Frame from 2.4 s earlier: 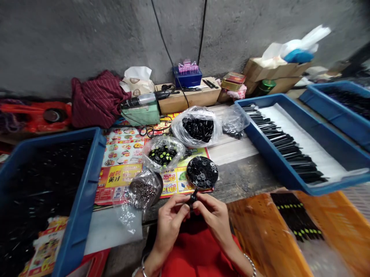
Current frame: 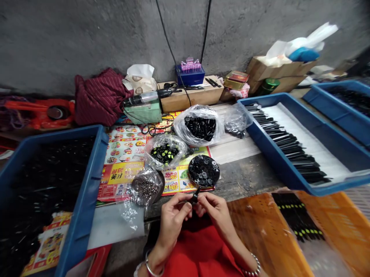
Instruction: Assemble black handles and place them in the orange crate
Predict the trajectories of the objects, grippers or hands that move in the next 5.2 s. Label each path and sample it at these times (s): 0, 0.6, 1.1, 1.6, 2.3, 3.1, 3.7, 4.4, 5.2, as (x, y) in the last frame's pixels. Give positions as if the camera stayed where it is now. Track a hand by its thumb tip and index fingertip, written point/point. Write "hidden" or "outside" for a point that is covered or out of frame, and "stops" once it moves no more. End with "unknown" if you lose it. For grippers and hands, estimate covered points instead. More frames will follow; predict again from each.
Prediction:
black handle with green button: (195, 198) (195, 198) (196, 198) (197, 198) (200, 201) (200, 202) (201, 203) (202, 199) (206, 202)
left hand: (193, 203)/(193, 199) (193, 202)/(194, 199) (194, 203)/(194, 200) (195, 202)/(193, 199) (198, 204)/(196, 202) (200, 206)/(197, 205) (201, 210)/(199, 209) (199, 207)/(197, 202) (192, 211)/(197, 204)
right hand: (199, 196)/(195, 202) (197, 198)/(196, 204) (201, 194)/(199, 195) (198, 197)/(199, 192) (202, 197)/(199, 193) (203, 199)/(206, 212) (201, 203)/(208, 219) (204, 201)/(203, 195) (203, 209)/(201, 213)

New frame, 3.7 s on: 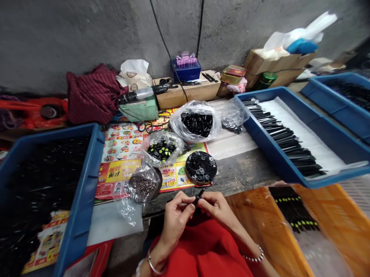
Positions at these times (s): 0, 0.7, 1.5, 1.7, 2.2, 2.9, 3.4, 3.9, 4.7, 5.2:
black handle with green button: (197, 199) (198, 195) (202, 198) (204, 200) (206, 207) (204, 201) (203, 207) (199, 198) (202, 201) (203, 198)
left hand: (197, 205)/(196, 204) (195, 202)/(194, 198) (189, 206)/(194, 200) (191, 208)/(193, 199) (205, 218)/(196, 205) (205, 214)/(194, 202) (201, 206)/(196, 196) (196, 203)/(196, 195) (198, 209)/(200, 201) (195, 207)/(195, 203)
right hand: (197, 199)/(204, 214) (200, 196)/(200, 191) (199, 204)/(197, 209) (202, 208)/(200, 210) (208, 202)/(201, 195) (207, 195)/(199, 190) (206, 202)/(195, 196) (204, 199)/(199, 192) (203, 201)/(207, 212) (204, 199)/(204, 201)

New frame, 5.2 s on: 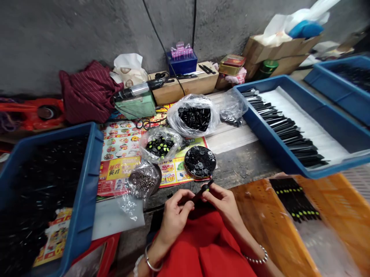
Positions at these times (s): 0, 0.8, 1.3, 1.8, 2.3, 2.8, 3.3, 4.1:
black handle with green button: (201, 192) (202, 194) (203, 192) (198, 193) (203, 200) (203, 201) (203, 199) (208, 196)
left hand: (193, 201)/(194, 197) (191, 202)/(192, 196) (193, 203)/(194, 199) (190, 204)/(192, 199) (196, 211)/(190, 201) (203, 214)/(191, 203) (205, 214)/(193, 204) (202, 209)/(197, 201)
right hand: (202, 193)/(202, 195) (196, 200)/(193, 191) (198, 198)/(195, 190) (195, 201)/(193, 202) (205, 200)/(197, 191) (207, 196)/(200, 190) (206, 193)/(200, 188) (212, 190)/(205, 185)

